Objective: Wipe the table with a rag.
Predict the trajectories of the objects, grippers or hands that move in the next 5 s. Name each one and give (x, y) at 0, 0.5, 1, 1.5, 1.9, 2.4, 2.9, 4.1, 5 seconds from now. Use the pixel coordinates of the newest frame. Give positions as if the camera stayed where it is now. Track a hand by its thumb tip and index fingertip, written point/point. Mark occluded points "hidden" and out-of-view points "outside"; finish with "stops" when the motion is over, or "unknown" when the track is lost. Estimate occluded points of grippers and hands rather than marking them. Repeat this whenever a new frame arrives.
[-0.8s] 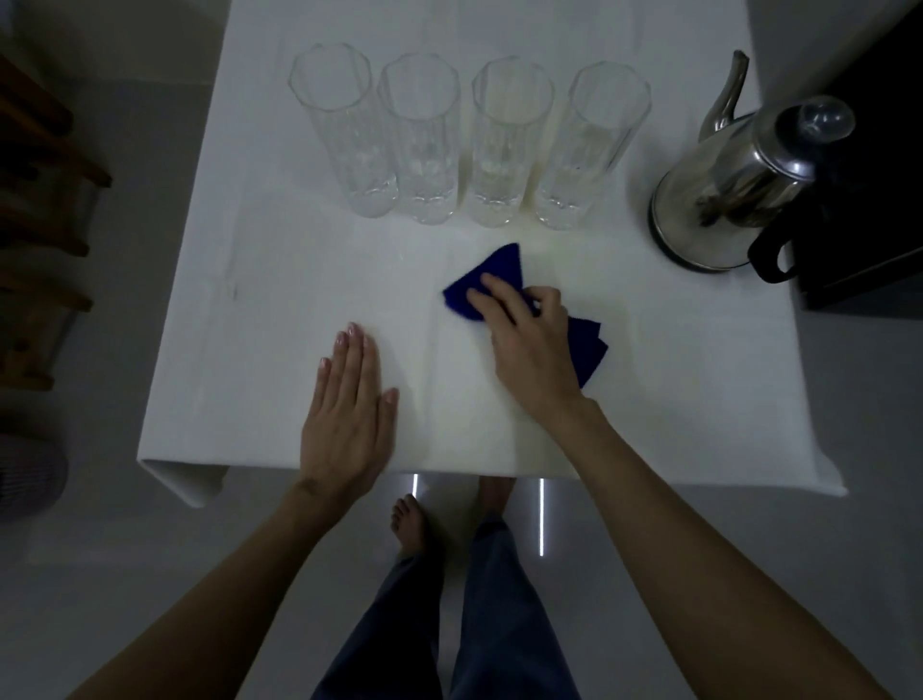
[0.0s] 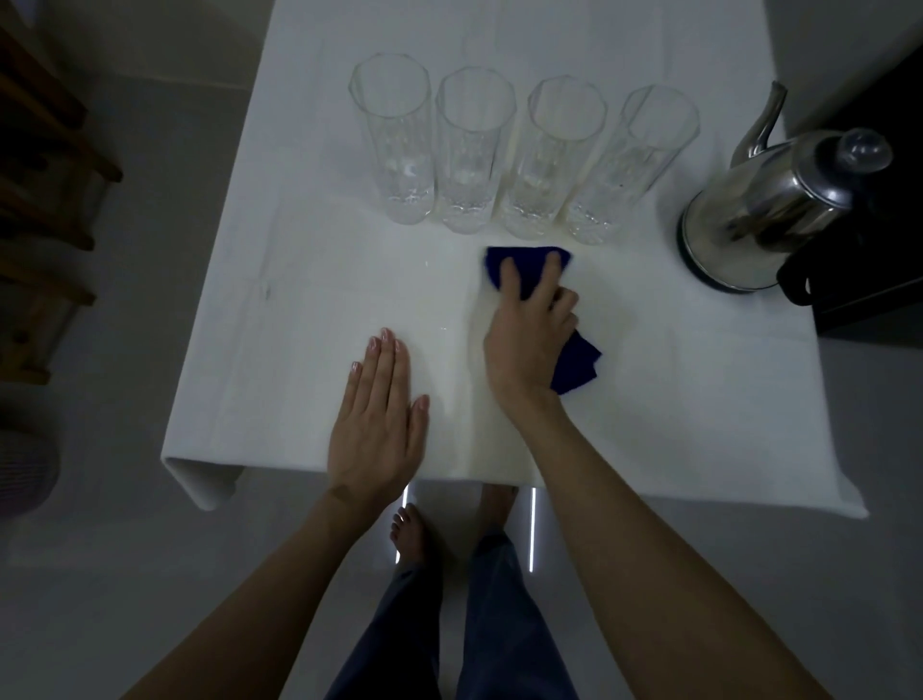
dark blue rag: (544, 315) (621, 327) (447, 352) (575, 328) (428, 355) (352, 296) (510, 315) (426, 330) (573, 457)
left hand: (415, 394)/(391, 345) (342, 359)/(313, 315) (313, 363)/(286, 320) (313, 362)/(287, 320) (289, 366)/(262, 327) (258, 374)/(232, 335) (260, 377)/(233, 334) (262, 378)/(232, 333) (383, 372)/(370, 324)
right hand: (517, 321)/(514, 269) (595, 317)/(625, 268) (422, 366)/(392, 345) (539, 308)/(553, 274) (414, 358)/(394, 340) (332, 295)/(319, 277) (480, 318)/(470, 292) (399, 353)/(389, 322) (548, 475)/(532, 446)

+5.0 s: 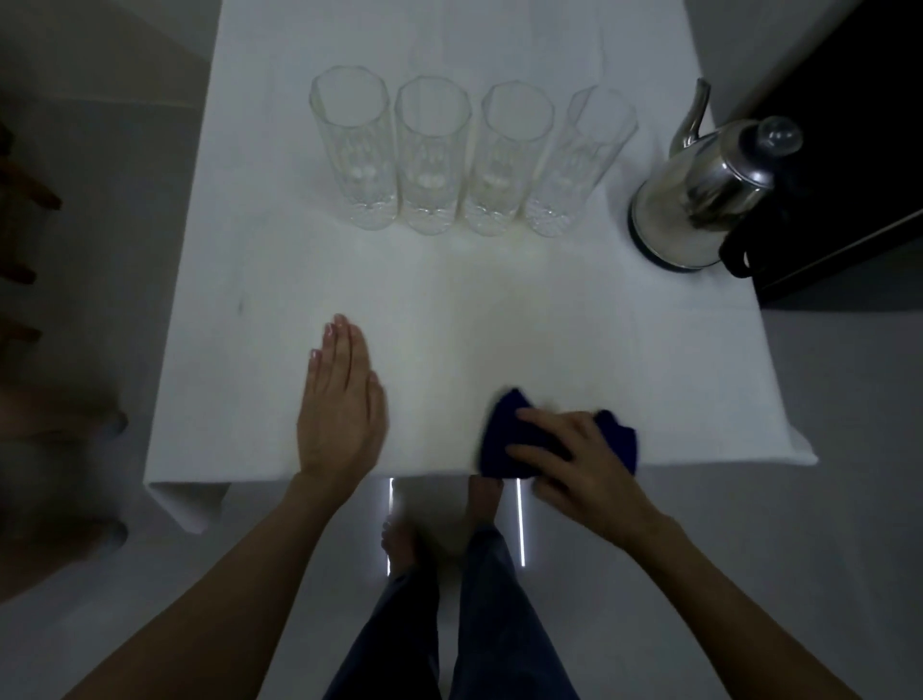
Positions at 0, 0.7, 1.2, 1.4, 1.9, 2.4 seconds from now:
dark blue rag: (554, 437) (491, 336) (500, 303) (478, 390) (670, 382) (711, 369)
left hand: (365, 376)/(347, 330) (364, 377)/(346, 331) (364, 377)/(347, 331) (362, 378)/(346, 330) (457, 372)/(453, 317) (681, 363)/(654, 316)
right hand: (533, 457)/(515, 432) (478, 362)/(464, 336) (474, 306)/(469, 277) (448, 412)/(436, 385) (690, 364)/(697, 330) (744, 350)/(735, 332)

